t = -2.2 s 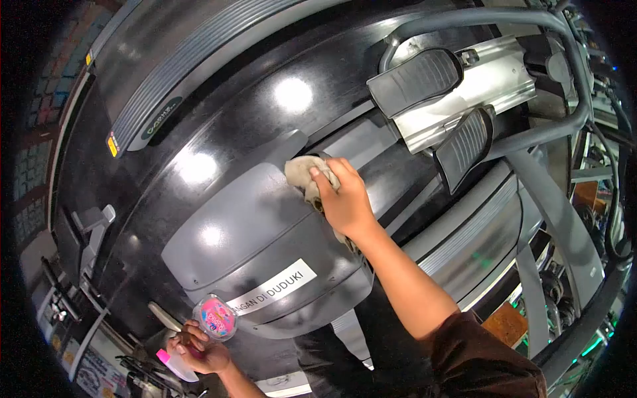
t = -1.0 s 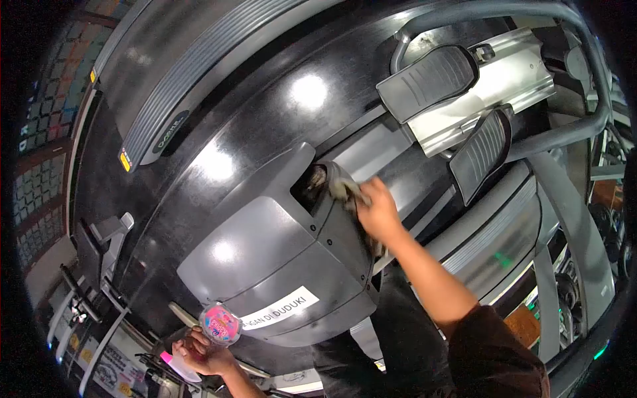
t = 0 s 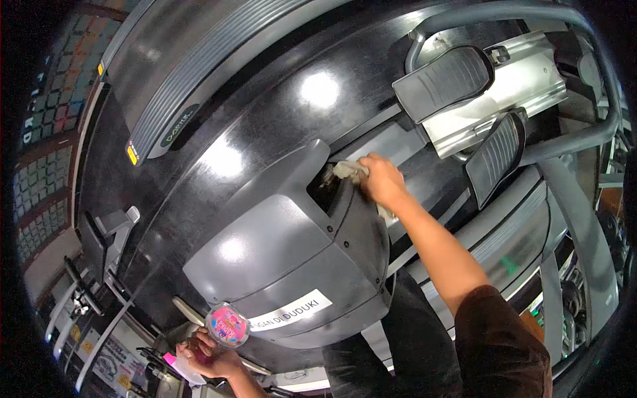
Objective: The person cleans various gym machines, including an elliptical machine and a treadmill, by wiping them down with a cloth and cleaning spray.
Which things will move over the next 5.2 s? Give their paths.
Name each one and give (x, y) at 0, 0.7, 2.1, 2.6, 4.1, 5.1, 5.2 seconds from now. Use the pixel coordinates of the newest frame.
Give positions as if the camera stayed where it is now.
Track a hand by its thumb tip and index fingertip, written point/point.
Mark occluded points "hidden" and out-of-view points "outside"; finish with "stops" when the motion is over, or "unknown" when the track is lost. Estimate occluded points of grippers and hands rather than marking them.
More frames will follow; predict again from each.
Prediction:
beige cleaning cloth: (349, 172) (373, 220) (346, 160) (365, 230) (372, 177) (254, 280) (229, 291)
clear spray bottle with pink nozzle: (215, 336) (214, 336) (215, 336) (214, 336) (215, 334) (188, 350) (202, 354)
left hand: (185, 349)/(186, 342) (185, 351)/(188, 343) (184, 350)/(184, 340) (181, 349)/(183, 341) (181, 349)/(183, 341) (181, 362)/(181, 352) (192, 362)/(195, 354)
right hand: (362, 172)/(362, 166) (371, 222)/(376, 220) (350, 160)/(353, 155) (371, 243)/(370, 234) (369, 172)/(375, 183) (276, 302)/(251, 288) (249, 308)/(224, 297)

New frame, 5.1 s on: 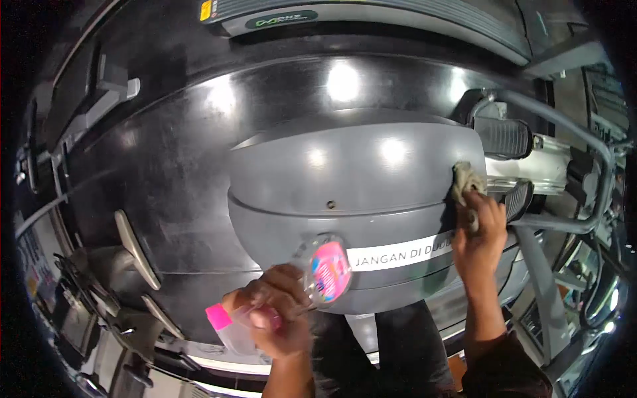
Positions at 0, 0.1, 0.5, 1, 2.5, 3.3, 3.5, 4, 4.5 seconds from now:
beige cleaning cloth: (466, 187) (432, 190) (280, 205) (241, 195) (231, 233) (349, 277) (418, 274) (470, 298) (509, 306)
clear spray bottle with pink nozzle: (299, 286) (244, 303) (207, 317) (211, 322) (225, 328) (273, 340) (315, 355) outside outside
left hand: (255, 317)/(261, 290) (210, 316)/(219, 301) (194, 313)/(201, 312) (207, 317)/(211, 314) (222, 324)/(225, 321) (260, 345)/(263, 337) (304, 358)/(305, 353) outside outside
right hand: (469, 218)/(468, 193) (431, 223)/(425, 195) (289, 248)/(273, 233) (219, 208)/(217, 206) (231, 267)/(230, 262) (359, 310)/(343, 304) (428, 295)/(412, 292) (473, 302)/(473, 293) (514, 307)/(505, 296)

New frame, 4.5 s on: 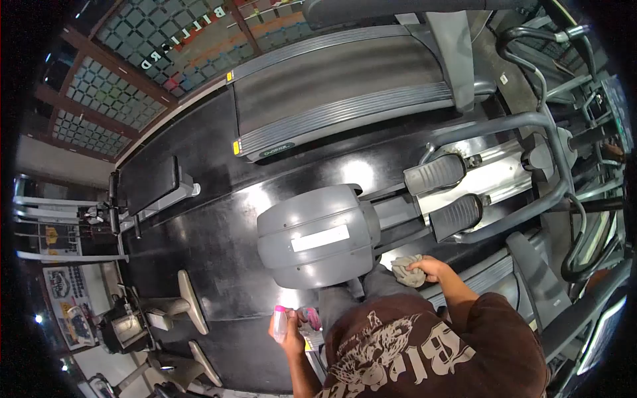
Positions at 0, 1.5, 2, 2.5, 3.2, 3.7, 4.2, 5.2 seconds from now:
beige cleaning cloth: (407, 270) (436, 303) (419, 274) (420, 229) (420, 228) (418, 236) (385, 250) (412, 238)
clear spray bottle with pink nozzle: (300, 319) (384, 260) (386, 220) stops
left hand: (293, 312)/(292, 313) (390, 261)/(380, 255) (392, 227)/(383, 214) (394, 234)/(386, 222) (391, 230)/(386, 223) stops
right hand: (407, 268)/(404, 265) (436, 307)/(440, 300) (417, 282)/(423, 275) (414, 237)/(420, 227) (417, 238)/(421, 229) (421, 245)/(421, 233) (394, 260)/(390, 246) (405, 245)/(411, 237)

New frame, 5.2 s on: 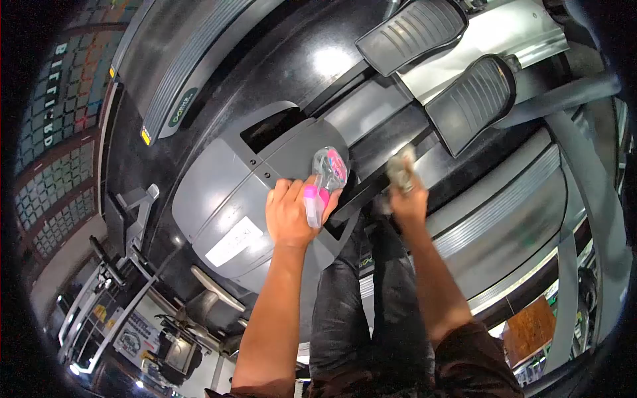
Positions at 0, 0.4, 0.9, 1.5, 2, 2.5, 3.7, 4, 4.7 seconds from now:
beige cleaning cloth: (401, 168) (424, 163) (356, 223) (355, 211) (388, 181) (418, 156) (342, 83) (321, 92) (312, 102)
left hand: (336, 192)/(318, 180) (338, 193)/(320, 184) (340, 195)/(321, 182) (340, 194)/(323, 181) (339, 193)/(321, 181) (335, 191)/(319, 176) (330, 197)/(322, 180) (316, 197)/(320, 178) (333, 206)/(321, 188)
right hand: (392, 186)/(398, 166) (425, 171)/(426, 161) (362, 243)/(352, 220) (355, 228)/(354, 207) (381, 196)/(388, 171) (410, 166)/(422, 149) (335, 100)/(338, 83) (329, 100)/(322, 84) (324, 110)/(320, 105)

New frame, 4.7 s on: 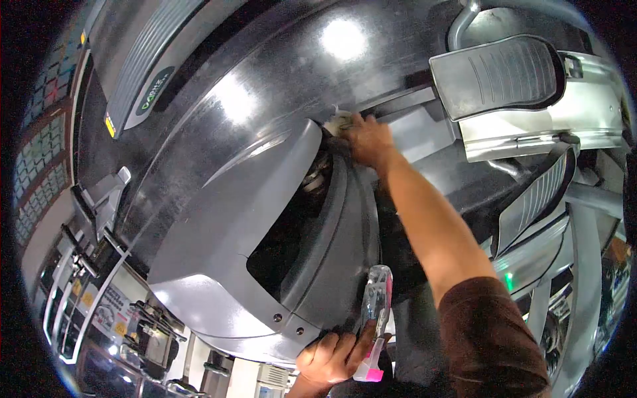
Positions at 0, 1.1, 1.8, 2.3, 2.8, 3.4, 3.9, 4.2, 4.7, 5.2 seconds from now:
beige cleaning cloth: (339, 124) (408, 161) (401, 182) (426, 371) outside outside hidden hidden hidden hidden
clear spray bottle with pink nozzle: (376, 317) (374, 320) (376, 332) (370, 389) outside hidden hidden hidden hidden hidden
left hand: (373, 341)/(364, 326) (358, 344)/(368, 325) (379, 345)/(372, 336) (382, 390)/(361, 393) outside unknown
right hand: (356, 142)/(350, 130) (414, 161)/(420, 136) (409, 186)/(412, 165) (428, 379)/(446, 356) outside outside unknown

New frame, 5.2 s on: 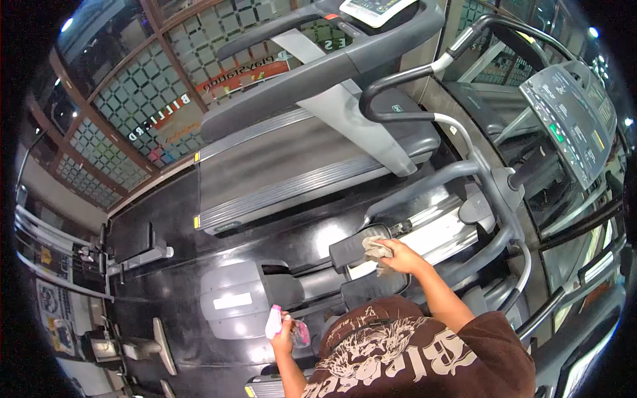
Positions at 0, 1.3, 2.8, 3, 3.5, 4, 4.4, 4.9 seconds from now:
beige cleaning cloth: (376, 251) (423, 211) (387, 73) (429, 51) (418, 62) (421, 62) stops
clear spray bottle with pink nozzle: (289, 327) (357, 275) (349, 261) (350, 264) (367, 249) (366, 252) (369, 253) (359, 254)
left hand: (288, 316)/(285, 313) (363, 266)/(358, 264) (356, 252)/(349, 249) (358, 253)/(351, 250) (377, 238)/(371, 234) (373, 242)/(368, 238) (375, 244)/(371, 240) (366, 243)/(360, 238)
right hand: (380, 259)/(376, 241) (427, 221)/(422, 203) (395, 84)/(389, 76) (432, 60)/(430, 48) (422, 64)/(426, 59) (412, 64)/(420, 61) stops

